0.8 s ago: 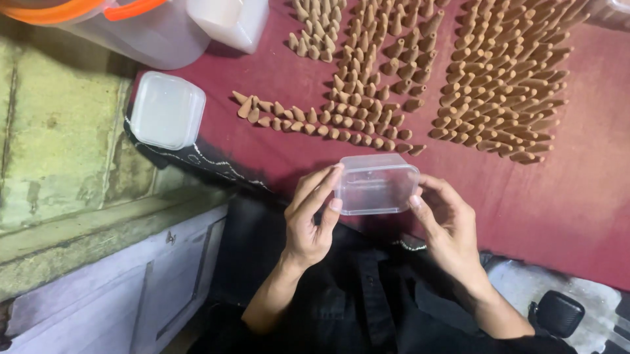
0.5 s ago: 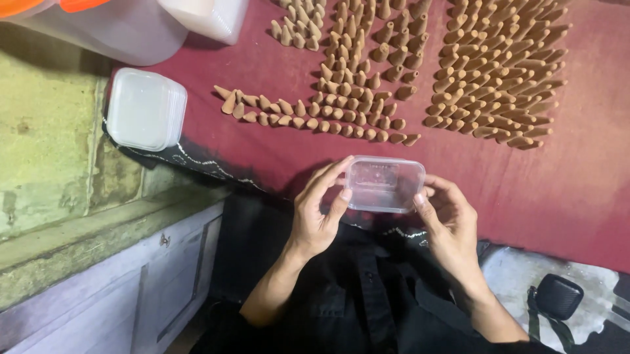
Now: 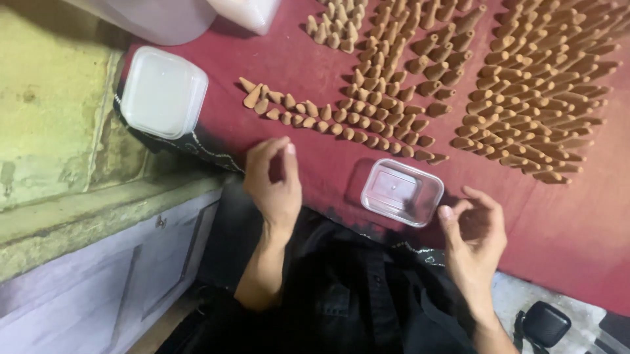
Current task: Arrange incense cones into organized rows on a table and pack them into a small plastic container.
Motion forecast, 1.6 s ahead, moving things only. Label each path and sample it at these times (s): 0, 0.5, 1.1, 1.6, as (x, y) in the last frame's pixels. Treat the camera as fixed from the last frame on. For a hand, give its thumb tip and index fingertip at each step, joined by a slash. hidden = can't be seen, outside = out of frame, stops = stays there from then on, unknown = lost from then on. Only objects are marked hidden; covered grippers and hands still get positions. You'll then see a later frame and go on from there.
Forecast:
left hand: (286, 146)/(285, 142) (239, 108)/(236, 94) (240, 112)/(232, 101) (241, 110)/(234, 101)
right hand: (444, 207)/(465, 190) (353, 188)/(361, 169) (257, 116)/(243, 92) (253, 113)/(242, 95)

